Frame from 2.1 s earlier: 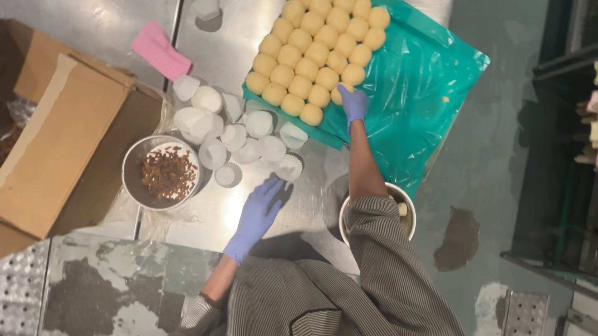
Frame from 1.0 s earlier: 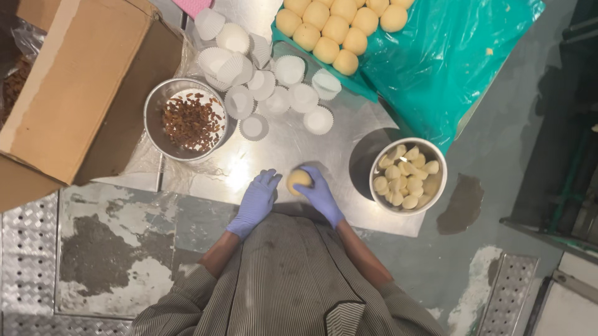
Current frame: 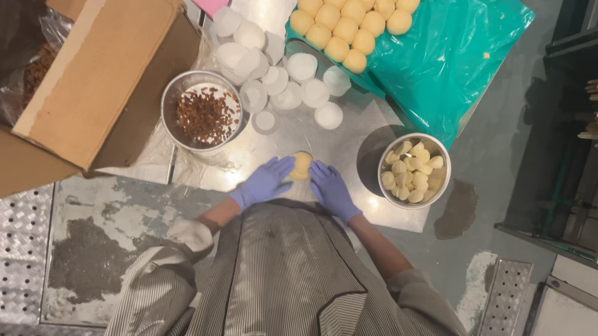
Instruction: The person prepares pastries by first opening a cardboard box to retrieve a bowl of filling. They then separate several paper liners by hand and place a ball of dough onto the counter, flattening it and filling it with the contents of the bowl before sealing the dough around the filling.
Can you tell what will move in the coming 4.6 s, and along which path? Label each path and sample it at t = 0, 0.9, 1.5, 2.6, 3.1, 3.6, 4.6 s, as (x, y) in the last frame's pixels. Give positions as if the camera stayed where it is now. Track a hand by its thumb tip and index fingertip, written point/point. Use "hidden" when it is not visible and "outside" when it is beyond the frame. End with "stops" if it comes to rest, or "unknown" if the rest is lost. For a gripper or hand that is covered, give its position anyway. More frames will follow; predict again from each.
yellow dough ball: (299, 166) (301, 164) (301, 163) (303, 172) (308, 188) (307, 171) (325, 172)
pale cream filling piece: hidden hidden hidden hidden hidden (415, 169) (342, 182)
left hand: (292, 186)/(293, 163) (296, 199)/(293, 171) (296, 183)/(293, 164) (303, 163)/(306, 155) (304, 185)/(306, 163) (304, 167)/(307, 162) (321, 170)/(326, 160)
right hand: (312, 187)/(312, 169) (306, 194)/(309, 177) (316, 180)/(312, 170) (306, 168)/(312, 160) (311, 191)/(314, 185) (399, 168)/(413, 172) (342, 190)/(346, 175)

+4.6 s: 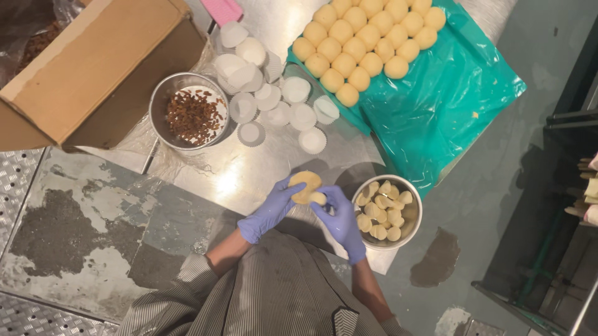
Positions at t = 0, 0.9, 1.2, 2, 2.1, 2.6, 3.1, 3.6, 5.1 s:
yellow dough ball: (305, 187) (206, 165) (163, 176) (176, 148) (183, 148) (179, 147) (179, 144) (183, 139) (171, 138)
pale cream filling piece: (318, 198) (197, 165) (165, 177) (178, 149) (184, 149) (180, 150) (179, 147) (185, 142) (172, 139)
pinch of brown filling bits: hidden hidden hidden hidden hidden (209, 119) (217, 123) (161, 123) (173, 128)
left hand: (301, 184)/(308, 176) (204, 165)/(212, 154) (162, 175)/(169, 165) (177, 149)/(183, 136) (183, 150)/(188, 136) (172, 140)/(181, 135) (171, 138)/(180, 130) (170, 129)/(184, 124) (164, 144)/(173, 131)
right hand: (316, 205)/(322, 192) (192, 171)/(199, 156) (185, 141)/(193, 132) (178, 130)/(175, 125) (163, 132)/(160, 127) (209, 128)/(208, 119) (216, 121)/(217, 121) (174, 133)/(166, 125) (209, 132)/(213, 118)

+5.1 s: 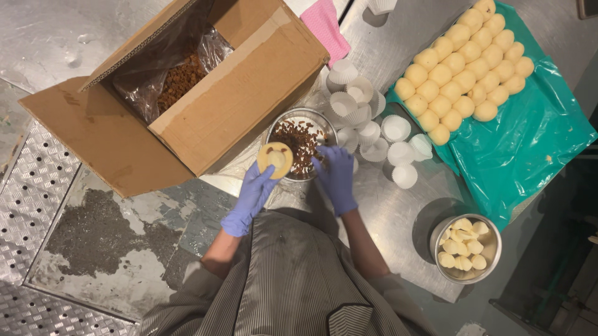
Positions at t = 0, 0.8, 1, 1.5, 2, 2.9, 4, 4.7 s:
yellow dough ball: (275, 160) (282, 154) (290, 156) (295, 154) (295, 155) (343, 178) (405, 228) (406, 225)
pale cream filling piece: (276, 161) (283, 156) (291, 159) (295, 157) (296, 158) (341, 179) (407, 231) (408, 230)
pinch of brown filling bits: (278, 150) (284, 145) (293, 147) (297, 146) (297, 145) (347, 169) (414, 224) (415, 221)
left hand: (271, 166)/(275, 152) (280, 158)/(283, 143) (294, 161)/(292, 144) (295, 157)/(296, 144) (294, 156)/(296, 144) (344, 179)/(347, 158) (413, 234)/(418, 214) (416, 225)/(418, 210)
right hand: (311, 158)/(317, 147) (315, 161)/(314, 158) (309, 162)/(308, 161) (308, 171)/(309, 158) (308, 170)/(314, 164) (343, 195)/(357, 175) (385, 237)/(427, 225) (385, 236)/(420, 226)

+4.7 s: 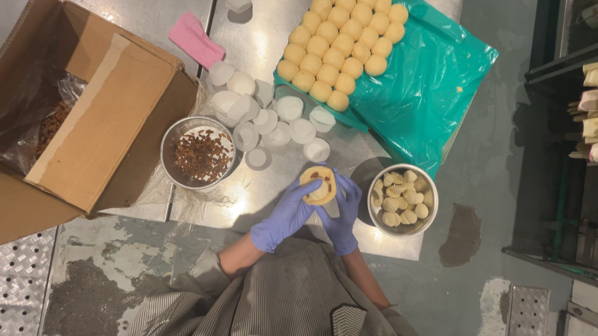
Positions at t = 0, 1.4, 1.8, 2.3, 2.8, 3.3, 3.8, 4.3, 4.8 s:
left hand: (317, 180)/(325, 166) (322, 191)/(331, 188) (315, 174)/(322, 160) (312, 183)/(325, 178) (321, 187)/(338, 178) (314, 186)/(324, 160) (311, 180)/(325, 167) (315, 181)/(335, 166) (319, 179)/(331, 168)
right hand: (310, 204)/(331, 181) (318, 203)/(333, 190) (314, 192)/(324, 188) (314, 201)/(330, 195) (314, 198)/(326, 191) (327, 186)/(335, 183) (315, 191)/(326, 185) (317, 193)/(334, 180) (328, 192)/(338, 181)

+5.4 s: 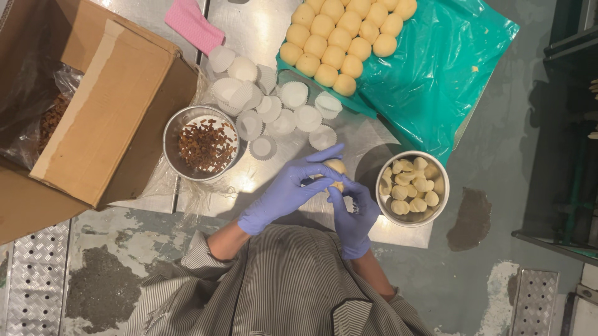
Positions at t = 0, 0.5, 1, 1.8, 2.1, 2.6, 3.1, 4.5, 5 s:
yellow dough ball: (333, 175) (327, 178) (320, 185) (315, 190) (301, 200) hidden hidden (301, 183) (285, 187)
left hand: (332, 183)/(342, 178) (329, 184)/(335, 149) (316, 188)/(328, 169) (302, 178)/(316, 168) (295, 175)/(322, 168) (285, 171)/(311, 163) (295, 176)/(313, 168) (314, 190)/(324, 161) (284, 156)/(314, 162)
right hand: (331, 189)/(342, 180) (328, 190)/(335, 187) (321, 202)/(328, 193) (316, 188)/(326, 159) (296, 204)/(294, 190) (283, 214)/(277, 181) (288, 220)/(283, 196) (302, 194)/(306, 163) (321, 164)/(323, 155)

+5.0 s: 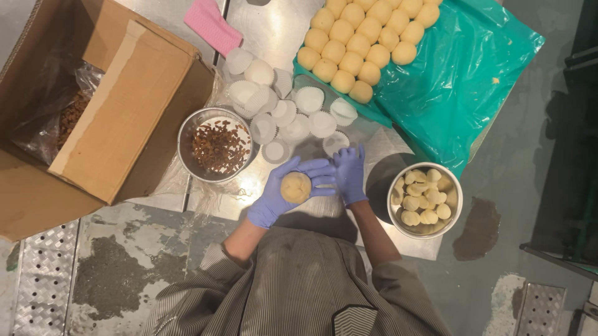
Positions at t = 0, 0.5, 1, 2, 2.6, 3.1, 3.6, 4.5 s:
yellow dough ball: (295, 188) (301, 189) (311, 198) (312, 207) (318, 206) (316, 203) (334, 191) (333, 167)
white paper liner: (335, 145) (337, 166) (337, 166) (337, 166) (337, 166) (337, 166) (337, 166) (331, 162)
left hand: (296, 157)/(326, 163) (306, 159)/(336, 166) (321, 169)/(348, 179) (317, 175)/(354, 173) (314, 174)/(349, 171) (320, 167)/(356, 167) (317, 177)/(328, 178) (323, 161)/(321, 148)
right hand: (332, 165)/(334, 156) (335, 196)/(343, 185) (319, 205)/(320, 198) (320, 211)/(327, 205) (330, 208)/(336, 205) (319, 216)/(326, 196) (327, 194)/(336, 175) (332, 167)/(340, 155)

